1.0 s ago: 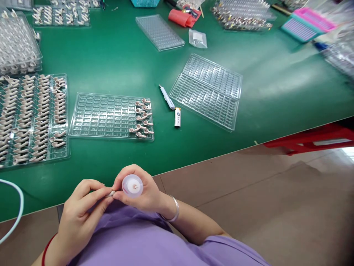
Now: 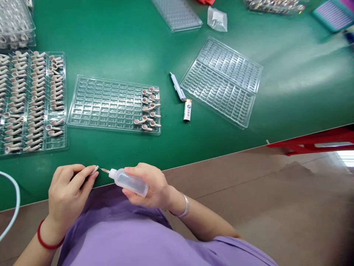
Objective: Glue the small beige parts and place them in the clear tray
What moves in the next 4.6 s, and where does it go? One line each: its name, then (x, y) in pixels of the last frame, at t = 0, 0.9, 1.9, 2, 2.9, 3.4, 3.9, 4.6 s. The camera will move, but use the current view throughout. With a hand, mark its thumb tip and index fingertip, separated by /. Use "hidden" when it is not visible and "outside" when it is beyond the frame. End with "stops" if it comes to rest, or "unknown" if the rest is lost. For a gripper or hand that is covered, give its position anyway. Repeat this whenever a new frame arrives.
translucent glue bottle with needle tip: (130, 182) (134, 176) (115, 204) (116, 204) (133, 194) (158, 170) (174, 155) (173, 158)
small beige earbud shell: (95, 170) (94, 175) (106, 191) (106, 190) (109, 195) (118, 187) (142, 105) (139, 113)
left hand: (93, 173)/(96, 167) (91, 181)/(96, 173) (112, 196)/(112, 193) (111, 195)/(112, 192) (113, 200)/(113, 199) (119, 187)/(120, 185) (137, 107)/(137, 111) (53, 114)/(48, 119)
right hand: (123, 189)/(118, 179) (129, 189)/(130, 166) (120, 194)/(112, 193) (120, 194)/(111, 193) (123, 193)/(125, 183) (140, 174)/(151, 162) (154, 161)/(164, 148) (153, 162)/(164, 152)

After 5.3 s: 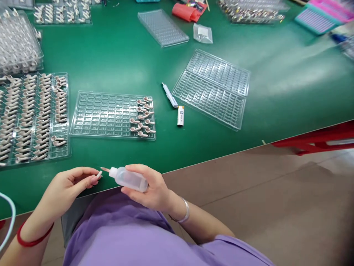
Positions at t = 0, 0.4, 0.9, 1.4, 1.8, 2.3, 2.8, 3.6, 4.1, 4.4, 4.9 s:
translucent glue bottle with needle tip: (129, 179) (134, 184) (132, 184) (132, 184) (136, 182) (119, 210) (119, 214) (117, 208) (116, 209) (119, 205) (120, 204)
small beige earbud shell: (98, 175) (99, 173) (100, 172) (100, 172) (99, 173) (111, 197) (111, 200) (108, 194) stops
left hand: (99, 178)/(100, 174) (98, 177)/(99, 174) (99, 175)/(100, 174) (99, 175)/(100, 174) (99, 176)/(100, 173) (111, 197)/(113, 192) (114, 206)/(114, 200) (113, 196)/(115, 195) (116, 196)/(116, 194) (117, 197)/(117, 193) (114, 195)/(117, 192)
right hand: (123, 190)/(126, 170) (127, 193)/(127, 173) (126, 191)/(126, 173) (126, 190)/(126, 175) (129, 191)/(130, 171) (119, 200)/(114, 194) (120, 205)/(116, 200) (122, 196)/(115, 196) (121, 197)/(115, 195) (122, 194)/(117, 194) (123, 194)/(118, 193)

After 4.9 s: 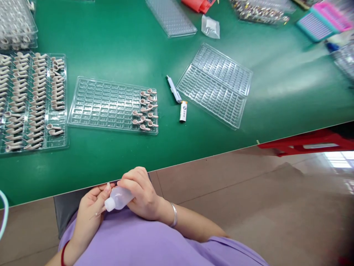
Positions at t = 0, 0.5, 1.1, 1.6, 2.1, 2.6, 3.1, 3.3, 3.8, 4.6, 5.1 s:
translucent glue bottle with needle tip: (119, 198) (142, 189) (166, 171) (152, 168) (174, 142) (180, 141) (179, 140) (179, 140) (179, 143) (153, 152) (133, 178)
small beige earbud shell: (108, 187) (111, 193) (127, 173) (132, 177) (132, 181) (135, 178) (139, 96) (137, 97) (137, 104) stops
small beige earbud shell: (56, 132) (56, 132) (56, 132) (56, 132) (56, 132) (56, 132) (56, 132) (56, 132) (68, 143) (90, 162) (113, 186)
left hand: (113, 189)/(115, 186) (112, 197)/(113, 195) (131, 178)/(131, 175) (131, 179)/(133, 177) (134, 183)/(135, 184) (137, 182)/(137, 183) (136, 96)/(138, 98) (135, 96)/(137, 99) (85, 94)/(83, 95) (88, 165)/(81, 167) (112, 189)/(116, 184)
right hand: (123, 187)/(118, 187) (127, 189)/(135, 179) (148, 170)/(161, 163) (134, 173)/(147, 161) (155, 143)/(167, 136) (163, 140)/(172, 137) (162, 139)/(171, 134) (163, 140)/(172, 134) (161, 143)/(172, 136) (135, 160)/(146, 144) (118, 193)/(122, 168)

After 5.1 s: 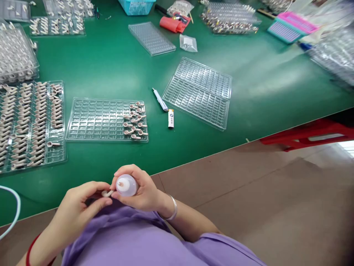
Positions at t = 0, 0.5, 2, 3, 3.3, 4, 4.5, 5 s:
translucent glue bottle with needle tip: (127, 185) (130, 189) (127, 179) (127, 186) (129, 187) (115, 211) (115, 208) (114, 208)
small beige earbud shell: (107, 194) (114, 197) (96, 179) (96, 179) (97, 179) (105, 199) (106, 196) (107, 195)
left hand: (108, 197)/(112, 192) (106, 200)/(116, 195) (94, 183)/(97, 178) (95, 182)/(97, 178) (96, 181)/(97, 177) (110, 204)/(112, 201) (113, 201)/(112, 199) (112, 200)/(111, 197)
right hand: (114, 200)/(116, 177) (116, 204)/(119, 180) (123, 190)/(123, 173) (123, 194)/(119, 177) (125, 195)/(122, 177) (118, 201)/(112, 200) stops

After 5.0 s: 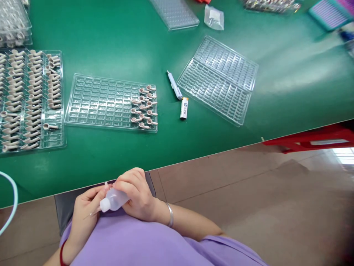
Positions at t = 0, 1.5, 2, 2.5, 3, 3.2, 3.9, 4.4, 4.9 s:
translucent glue bottle with needle tip: (114, 199) (161, 158) (162, 159) (157, 161) (130, 173) (129, 178) (132, 181) (129, 175) (130, 181)
small beige earbud shell: (106, 185) (132, 85) (135, 93) stops
small beige earbud shell: (55, 106) (55, 106) (55, 106) (47, 106) (112, 182) (112, 187) (114, 190) (94, 170) (95, 169)
left hand: (112, 191)/(111, 187) (129, 87)/(133, 88) (123, 86)/(123, 84) (51, 101)/(43, 107) (110, 186)/(113, 181) (111, 192)/(116, 188) (111, 192)/(119, 187) (92, 173)/(95, 168) (93, 172)/(96, 168)
right hand: (119, 190)/(113, 189) (144, 164)/(155, 151) (145, 164)/(155, 152) (141, 165)/(150, 153) (115, 188)/(119, 164) (115, 194)/(118, 168) (117, 198)/(121, 173) (125, 186)/(127, 169) (125, 189)/(124, 172)

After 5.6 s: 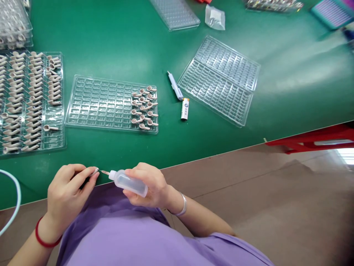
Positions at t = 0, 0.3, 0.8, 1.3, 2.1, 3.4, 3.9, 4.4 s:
translucent glue bottle with needle tip: (129, 183) (136, 182) (114, 207) (114, 204) (114, 204) (141, 182) (141, 181) (166, 148)
small beige earbud shell: (95, 171) (94, 172) (104, 193) (104, 189) (105, 188) (106, 192) (115, 188) (119, 191)
left hand: (93, 175)/(95, 170) (93, 175)/(95, 169) (109, 197)/(111, 194) (110, 193)/(110, 190) (112, 192)/(112, 191) (106, 197)/(109, 191) (115, 193)/(116, 188) (117, 193)/(120, 190)
right hand: (125, 191)/(123, 172) (129, 192)/(130, 170) (117, 196)/(110, 194) (118, 193)/(110, 191) (116, 193)/(110, 191) (127, 186)/(133, 175) (125, 187)/(133, 175) (147, 148)/(158, 141)

